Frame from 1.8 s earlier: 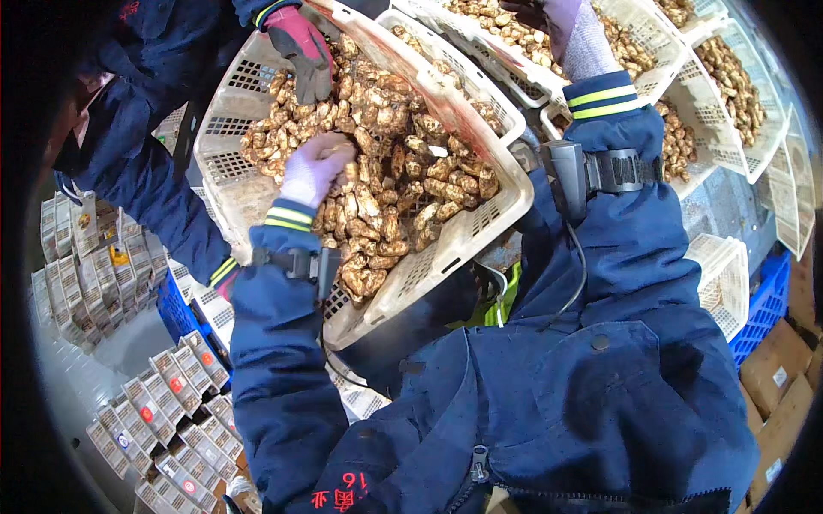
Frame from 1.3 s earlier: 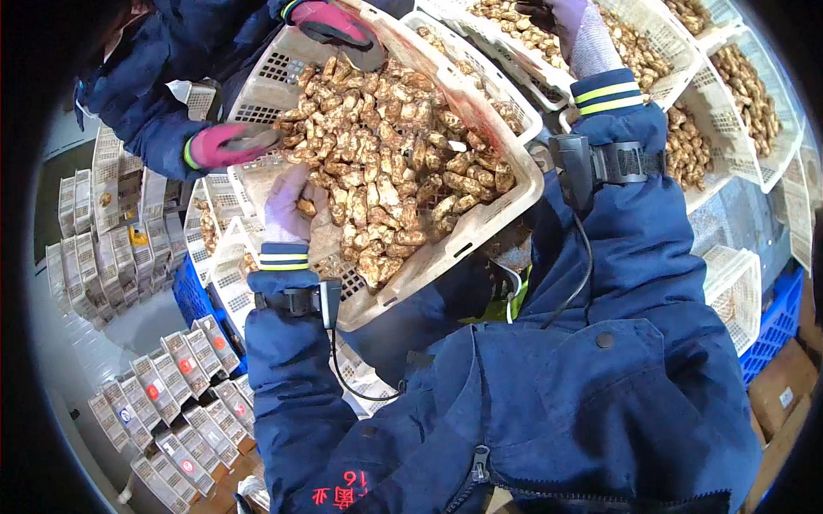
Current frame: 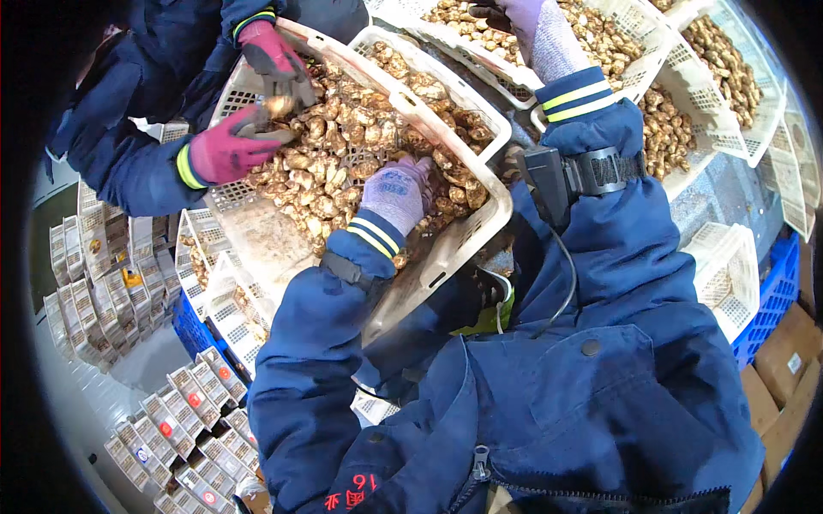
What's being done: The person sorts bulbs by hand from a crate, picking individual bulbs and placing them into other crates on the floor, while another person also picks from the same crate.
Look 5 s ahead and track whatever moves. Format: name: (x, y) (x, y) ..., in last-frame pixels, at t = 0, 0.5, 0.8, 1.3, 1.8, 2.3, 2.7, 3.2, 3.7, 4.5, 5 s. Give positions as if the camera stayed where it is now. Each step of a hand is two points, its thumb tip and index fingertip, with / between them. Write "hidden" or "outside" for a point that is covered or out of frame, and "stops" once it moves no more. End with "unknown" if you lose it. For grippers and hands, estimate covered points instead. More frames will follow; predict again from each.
handful of brown bulbs: (352, 203) (324, 227) (307, 242) hidden hidden hidden hidden hidden hidden (248, 192) (278, 172)
left hand: (419, 183)/(421, 159) (432, 164)/(424, 155) (289, 214)/(303, 193) (352, 159)/(345, 134) (336, 162)/(339, 156) (353, 107)/(342, 99) (334, 137)/(333, 125) (355, 92)/(334, 87) (364, 119)/(345, 111) (200, 191)/(229, 154) (241, 157)/(268, 136)
right hand: outside outside outside outside outside outside outside (480, 2)/(467, 1) (473, 3)/(458, 4) outside outside

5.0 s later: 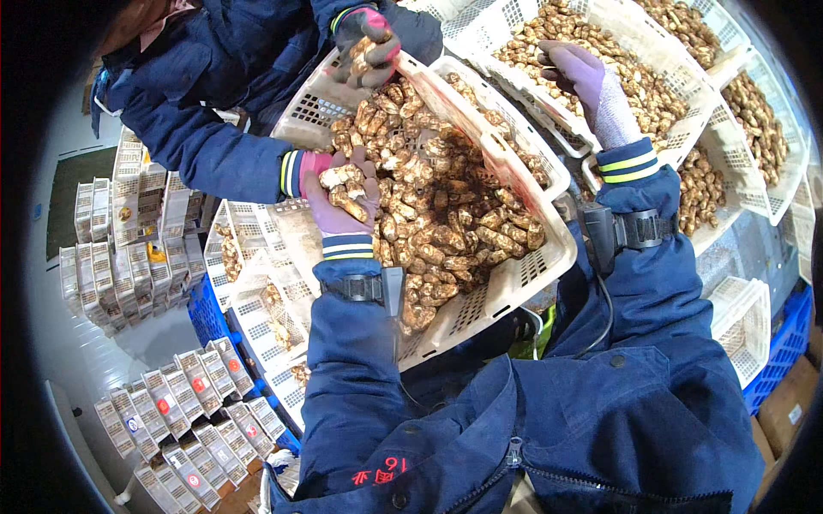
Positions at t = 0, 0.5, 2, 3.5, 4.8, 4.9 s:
handful of brown bulbs: (345, 190) (371, 184) (326, 337) hidden hidden hidden
left hand: (309, 169)/(340, 153) (391, 184)/(386, 171) (315, 318)/(316, 305) (240, 270)/(237, 263) (423, 281)/(435, 256) (401, 258)/(408, 238)
right hand: (554, 49)/(540, 43) (558, 63)/(545, 54) (557, 43)/(541, 37) (496, 110)/(487, 104) (518, 100)/(516, 94) (518, 99)/(517, 93)

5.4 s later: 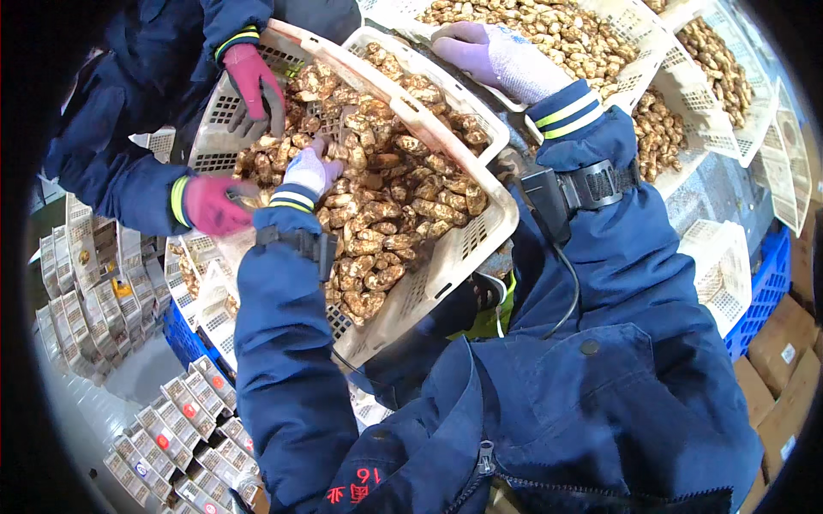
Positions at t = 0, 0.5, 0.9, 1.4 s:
left hand: (340, 157)/(328, 135) (328, 193)/(330, 178) (378, 205)/(376, 185) (386, 193)/(386, 173)
right hand: (444, 44)/(444, 37) (445, 44)/(445, 40) (449, 52)/(448, 47) (457, 63)/(448, 52)

